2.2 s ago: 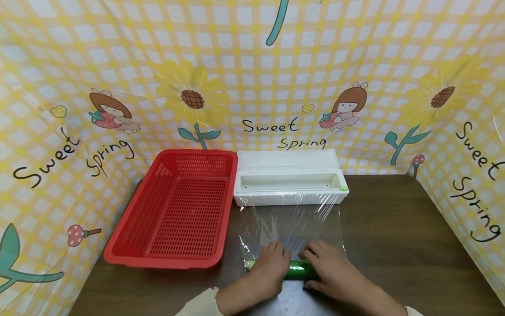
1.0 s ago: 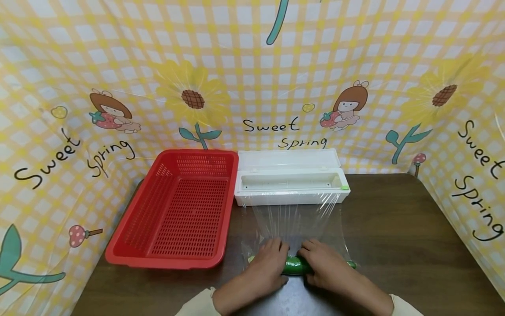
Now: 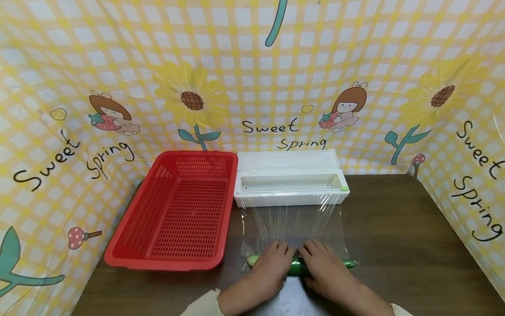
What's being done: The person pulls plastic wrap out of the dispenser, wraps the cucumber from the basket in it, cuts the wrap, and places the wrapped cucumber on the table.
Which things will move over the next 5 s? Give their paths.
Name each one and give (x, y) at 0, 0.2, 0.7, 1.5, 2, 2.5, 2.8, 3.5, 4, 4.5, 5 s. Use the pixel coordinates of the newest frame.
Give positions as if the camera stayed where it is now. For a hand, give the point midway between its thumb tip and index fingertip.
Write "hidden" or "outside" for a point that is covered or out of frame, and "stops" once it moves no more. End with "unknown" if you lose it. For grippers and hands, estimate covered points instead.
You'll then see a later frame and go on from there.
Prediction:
green cucumber: (299, 266) (296, 265) (296, 263) (297, 260) (296, 257) (295, 257) (296, 256) (296, 253) stops
left hand: (279, 262) (278, 262) (278, 259) (276, 254) (274, 256) (276, 255) (276, 254) (276, 250) stops
right hand: (292, 262) (291, 260) (291, 259) (291, 256) (292, 255) (291, 252) (290, 252) (290, 253) (292, 251) (292, 249) (291, 247)

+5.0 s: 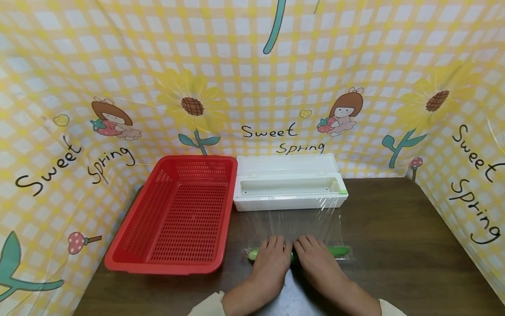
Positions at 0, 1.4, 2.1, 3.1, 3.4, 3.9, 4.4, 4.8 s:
green cucumber: (294, 254) (294, 251) (295, 248) (295, 245) (295, 244) (294, 241) stops
left hand: (276, 253) (277, 247) (276, 246) (275, 243) (275, 242) stops
right hand: (291, 251) (291, 245) (291, 242) (293, 240) (293, 239) stops

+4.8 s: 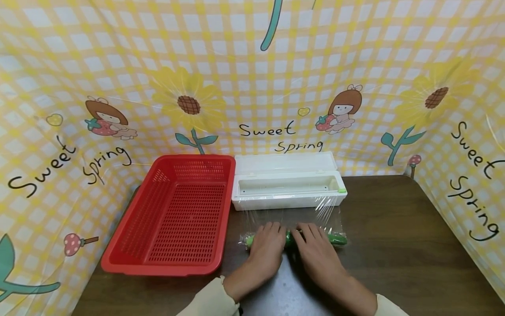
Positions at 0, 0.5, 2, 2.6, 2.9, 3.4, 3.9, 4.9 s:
green cucumber: (292, 239) (291, 238) (292, 232) (293, 230) (293, 230) (293, 227) stops
left hand: (272, 238) (272, 236) (271, 232) (274, 230) (274, 229) (275, 225) (276, 223) (274, 220)
right hand: (289, 236) (290, 234) (287, 232) (292, 227) (290, 225) (290, 221) (287, 219) (286, 218)

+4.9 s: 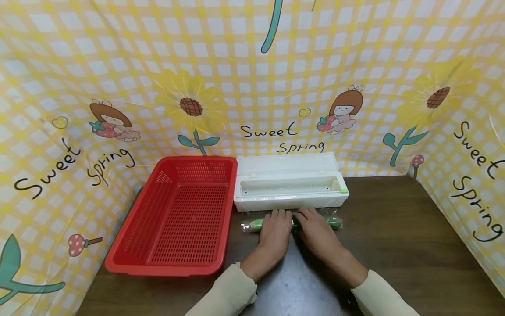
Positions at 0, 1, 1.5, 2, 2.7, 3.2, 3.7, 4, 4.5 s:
clear plastic wrap sheet: (294, 216) (298, 218) (301, 219) (282, 219) stops
small green slide cutter: (344, 190) (344, 190) (344, 190) (344, 190) (345, 189) (346, 189) (336, 189) (301, 191) (243, 194)
left hand: (276, 221) (276, 221) (279, 223) (311, 203) (340, 192) (340, 194) (327, 194) (292, 194) (246, 192)
right hand: (287, 219) (331, 188) (331, 189) (331, 189) (336, 188) (337, 191) (332, 189) stops

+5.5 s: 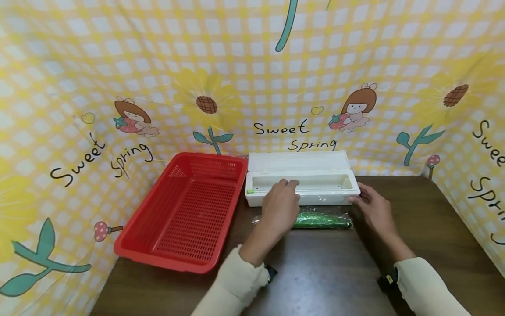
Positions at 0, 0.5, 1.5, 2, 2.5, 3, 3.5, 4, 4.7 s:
left hand: (285, 191) (249, 199) (256, 200) (256, 204) (256, 214) (258, 225) (254, 221) (289, 213) (298, 217)
right hand: (343, 190) (344, 200) (337, 203) (341, 208) (344, 220) (344, 224) (339, 220) (308, 218) (306, 219)

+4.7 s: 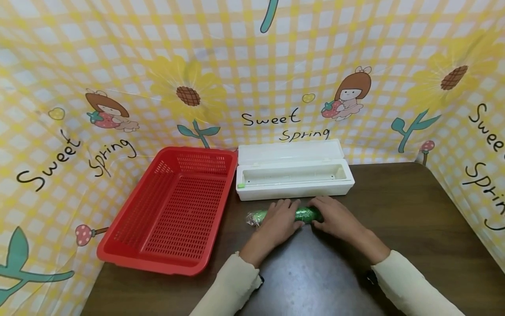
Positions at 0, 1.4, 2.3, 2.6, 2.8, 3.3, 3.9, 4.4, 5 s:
green cucumber: (300, 214) (293, 211) (293, 208) (298, 209) (298, 209) (299, 209) (310, 212) (318, 207) (312, 215)
clear plastic wrap sheet: (300, 215) (293, 211) (293, 208) (298, 209) (298, 209) (299, 211) (310, 213) (318, 208) (312, 217)
left hand: (291, 211) (289, 211) (290, 208) (294, 208) (295, 207) (276, 207) (268, 201) (277, 221) (269, 209)
right hand: (300, 213) (315, 213) (322, 208) (310, 210) (309, 209) (321, 205) (324, 212) (332, 198) (331, 212)

